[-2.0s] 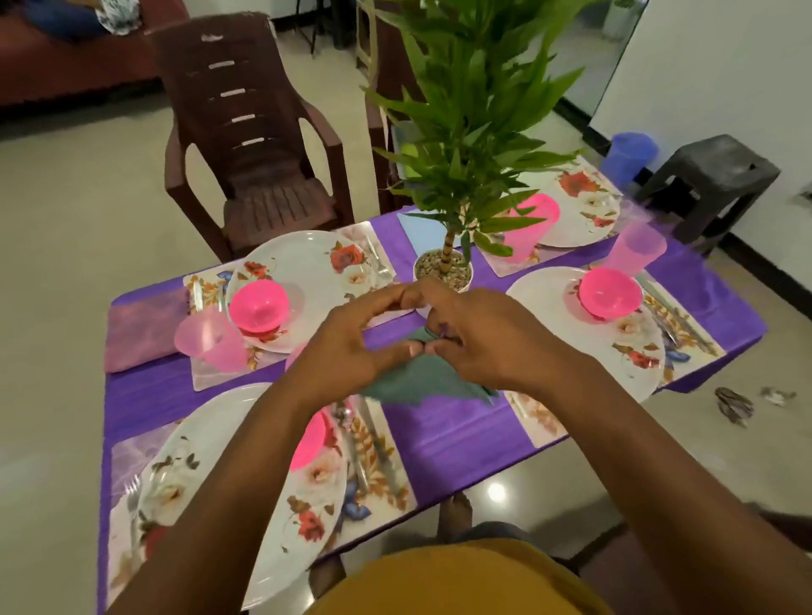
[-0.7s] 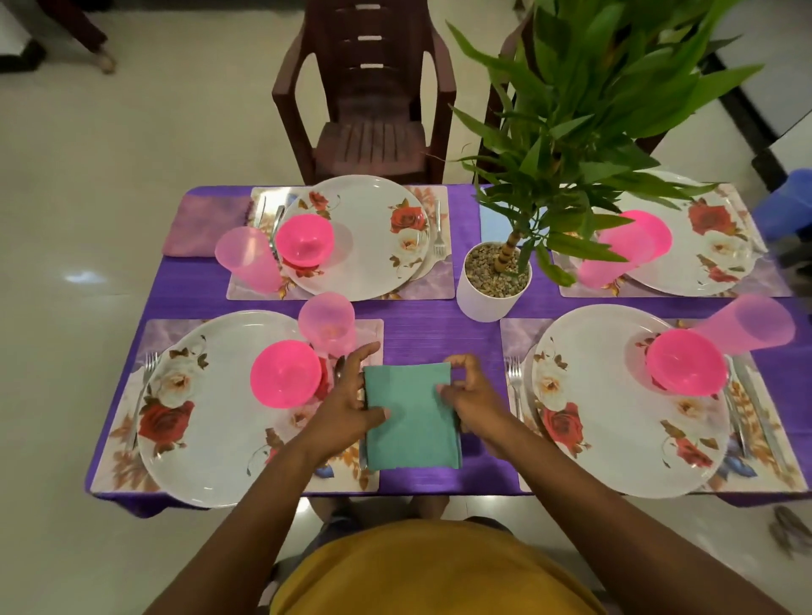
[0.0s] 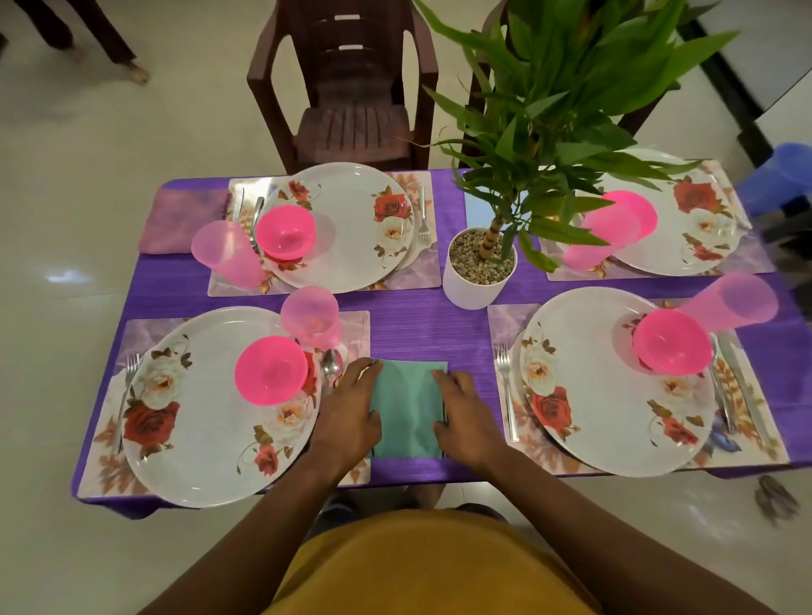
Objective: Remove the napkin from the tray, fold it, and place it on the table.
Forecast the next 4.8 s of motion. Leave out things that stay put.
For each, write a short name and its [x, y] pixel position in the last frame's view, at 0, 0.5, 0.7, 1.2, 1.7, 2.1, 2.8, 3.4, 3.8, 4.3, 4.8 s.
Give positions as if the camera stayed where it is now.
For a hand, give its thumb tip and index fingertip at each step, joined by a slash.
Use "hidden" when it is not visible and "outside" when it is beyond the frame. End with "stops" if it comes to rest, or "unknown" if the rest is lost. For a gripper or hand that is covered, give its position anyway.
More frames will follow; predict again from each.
teal cloth napkin: [409, 408] [407, 408] [411, 411] [414, 409] [415, 410] [381, 394] [381, 394] [381, 394] hidden hidden hidden
left hand: [373, 416]/[378, 365] [371, 424]/[376, 370] [381, 432]/[391, 376] [382, 448]/[399, 388] [397, 436]/[407, 380] [501, 399]/[502, 379] [675, 376]/[684, 364] outside outside outside outside
right hand: [433, 422]/[436, 371] [444, 424]/[442, 374] [434, 418]/[430, 367] [453, 449]/[442, 405] [449, 423]/[439, 390] [533, 388]/[518, 374] [719, 370]/[702, 365] outside outside outside outside

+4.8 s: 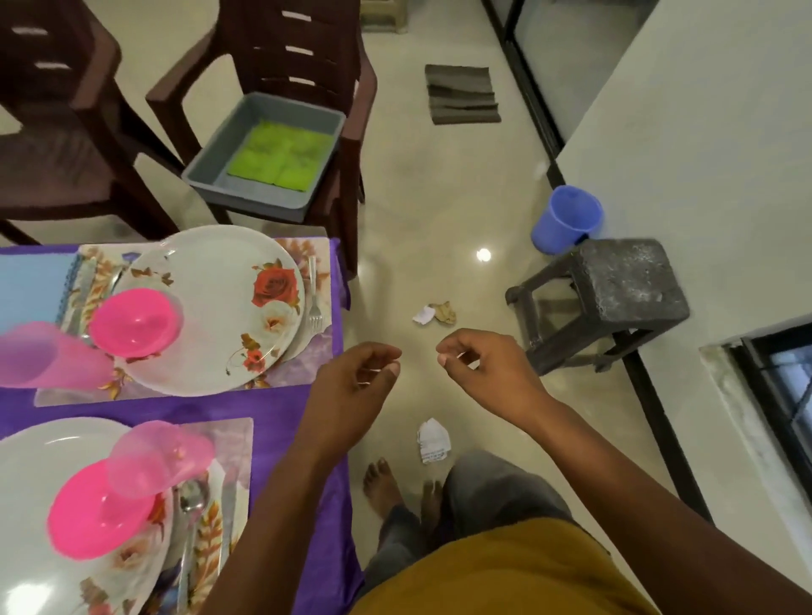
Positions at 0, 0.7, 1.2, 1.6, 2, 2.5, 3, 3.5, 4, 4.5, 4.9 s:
lime green cloth napkin: [279, 156] [279, 156] [279, 156] [279, 156] [279, 156] [279, 156] [279, 154] [279, 152] [276, 128] [239, 72] [223, 51]
left hand: [393, 363]/[400, 350] [372, 217]/[374, 210] [349, 126]/[351, 122] [313, 118]/[318, 112] [287, 113]/[293, 119] [287, 154]/[287, 160] [277, 173]/[269, 176] [270, 169]/[269, 175] [263, 146]/[263, 153] [218, 93]/[220, 94] [217, 92]/[222, 92]
right hand: [442, 355]/[437, 350] [412, 184]/[408, 183] [389, 101]/[385, 101] [343, 80]/[340, 79] [310, 64]/[309, 69] [305, 114]/[300, 120] [300, 136]/[294, 141] [295, 136]/[296, 140] [290, 108]/[290, 108] [260, 49]/[251, 52] [212, 10]/[211, 1]

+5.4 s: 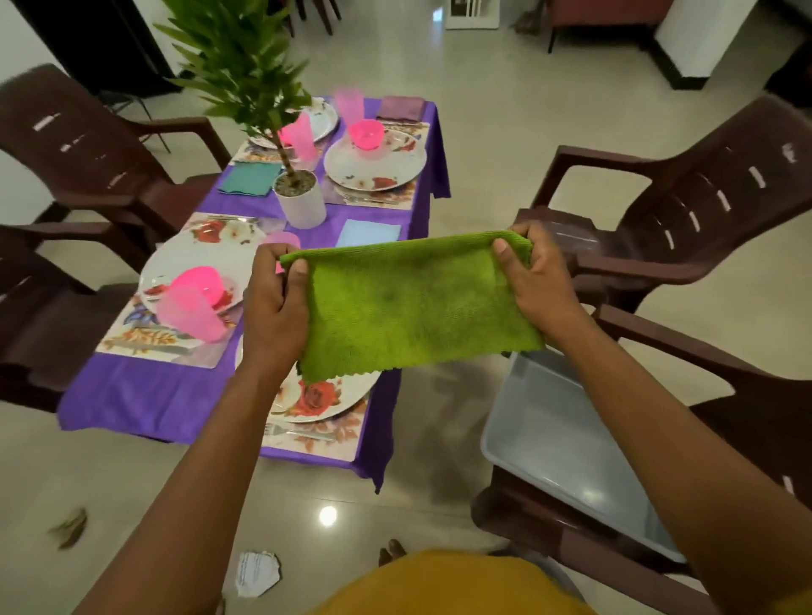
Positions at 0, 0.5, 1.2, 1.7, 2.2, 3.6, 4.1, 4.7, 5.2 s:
lime green cloth napkin: [412, 304] [330, 298] [281, 244] [263, 250] [198, 255] [25, 346] [44, 338] [76, 302] [54, 284]
left hand: [297, 258]/[298, 260] [187, 264]/[196, 293] [114, 214]/[134, 271] [103, 249]/[129, 288] [4, 235]/[40, 264] outside outside [85, 336]/[80, 325] [73, 320]/[73, 312]
right hand: [496, 240]/[502, 246] [427, 220]/[417, 254] [365, 188]/[375, 200] [343, 197]/[340, 183] [274, 154]/[284, 173] [122, 320]/[102, 291] [148, 374]/[71, 316] [103, 337]/[83, 265] [60, 291]/[66, 246]

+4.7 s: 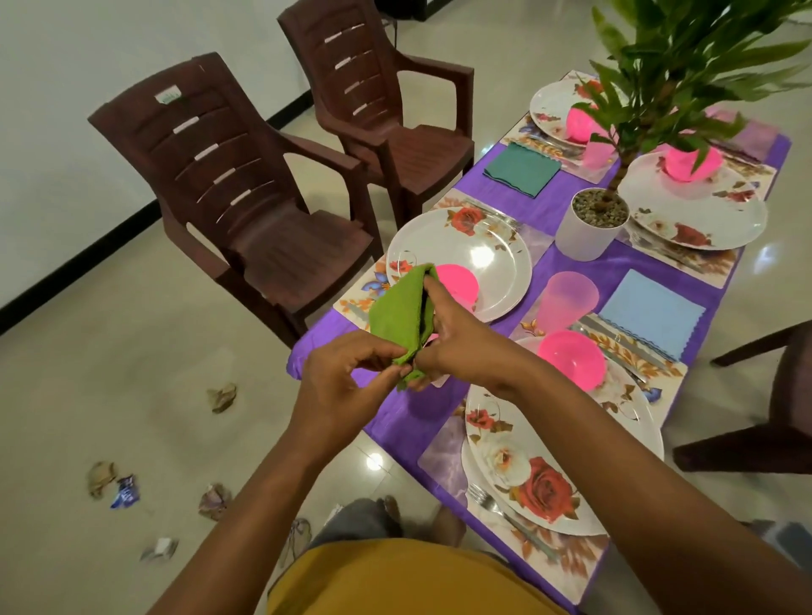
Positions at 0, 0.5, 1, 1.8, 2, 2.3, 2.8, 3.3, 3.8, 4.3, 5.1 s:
lime green cloth napkin: [401, 317] [385, 285] [305, 230] [290, 237] [307, 231] [330, 247] [326, 254] [316, 319] [337, 363] [348, 367] [354, 354]
left hand: [403, 366]/[402, 350] [396, 341]/[395, 328] [336, 299]/[332, 292] [265, 189]/[291, 223] [254, 186]/[320, 214] [306, 251]/[320, 196] [319, 246]/[351, 215] [313, 300]/[355, 308] [334, 339]/[382, 359] [331, 344]/[379, 348] [320, 379]/[368, 357]
right hand: [411, 368]/[412, 269] [393, 300]/[404, 240] [339, 257]/[331, 201] [338, 267]/[351, 210] [353, 261]/[385, 195] [361, 276]/[378, 217] [352, 286]/[367, 252] [335, 360]/[335, 336] [327, 385]/[349, 386] [342, 410]/[356, 401] [349, 380]/[381, 360]

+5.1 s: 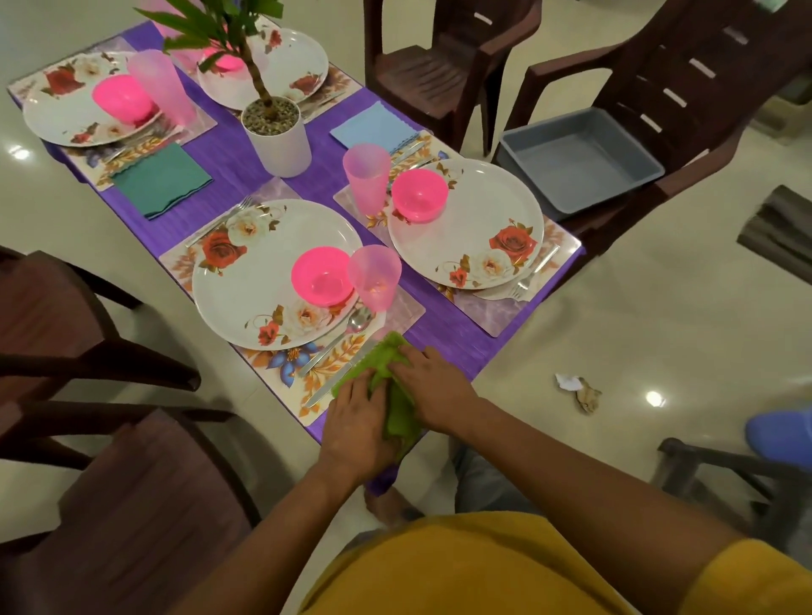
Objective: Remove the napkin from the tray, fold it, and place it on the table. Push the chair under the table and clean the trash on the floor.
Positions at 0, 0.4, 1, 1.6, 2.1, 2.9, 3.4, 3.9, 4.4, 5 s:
brown plastic armchair with sticker: [647, 127] [647, 127] [647, 127] [647, 127] [647, 127] [647, 127] [643, 132] [638, 128] [601, 148] [579, 167]
grey plastic tray: [581, 160] [581, 160] [581, 160] [581, 160] [581, 160] [581, 160] [572, 157] [572, 155] [547, 184] [526, 208]
left hand: [408, 434]/[388, 376] [438, 364]/[437, 344] [636, 257]/[637, 240] [688, 171]/[694, 158] [695, 121]/[696, 116] [706, 169]/[679, 165] [696, 187]/[673, 186] [689, 184]/[664, 181] [668, 207]/[641, 204] [647, 239]/[623, 234]
right hand: [410, 401]/[392, 362] [464, 357]/[453, 326] [662, 256]/[654, 230] [729, 177]/[724, 156] [722, 117]/[717, 105] [724, 166]/[697, 162] [721, 171]/[699, 170] [717, 165]/[693, 165] [689, 186]/[668, 185] [673, 213]/[650, 212]

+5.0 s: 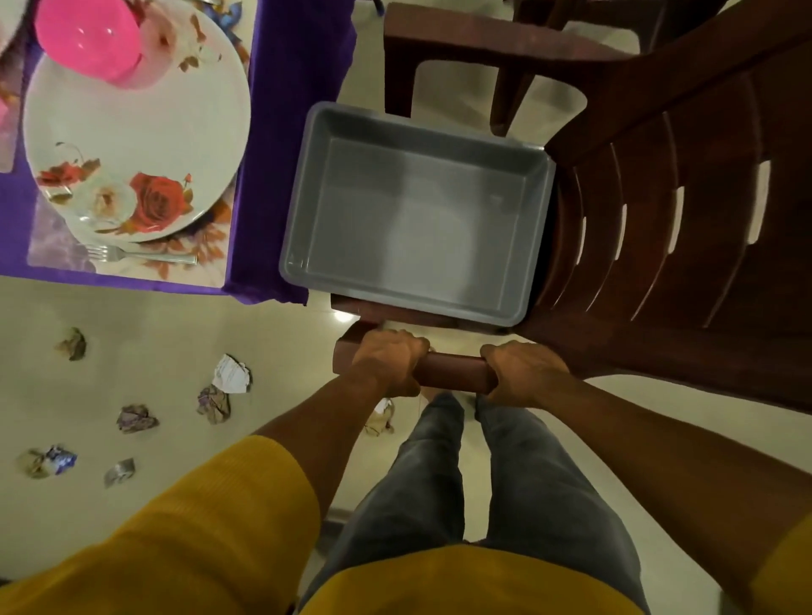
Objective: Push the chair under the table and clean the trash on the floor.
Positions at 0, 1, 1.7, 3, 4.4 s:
brown plastic armchair with sticker: [577, 241] [620, 212] [620, 212] [609, 237] [676, 167]
grey plastic tray: [417, 213] [421, 224] [421, 224] [440, 216] [488, 161]
left hand: [416, 383]/[421, 350] [704, 328]/[701, 290] outside [732, 308]/[681, 343] outside
right hand: [485, 399]/[483, 368] [758, 281]/[752, 235] outside [804, 58]/[742, 58] outside

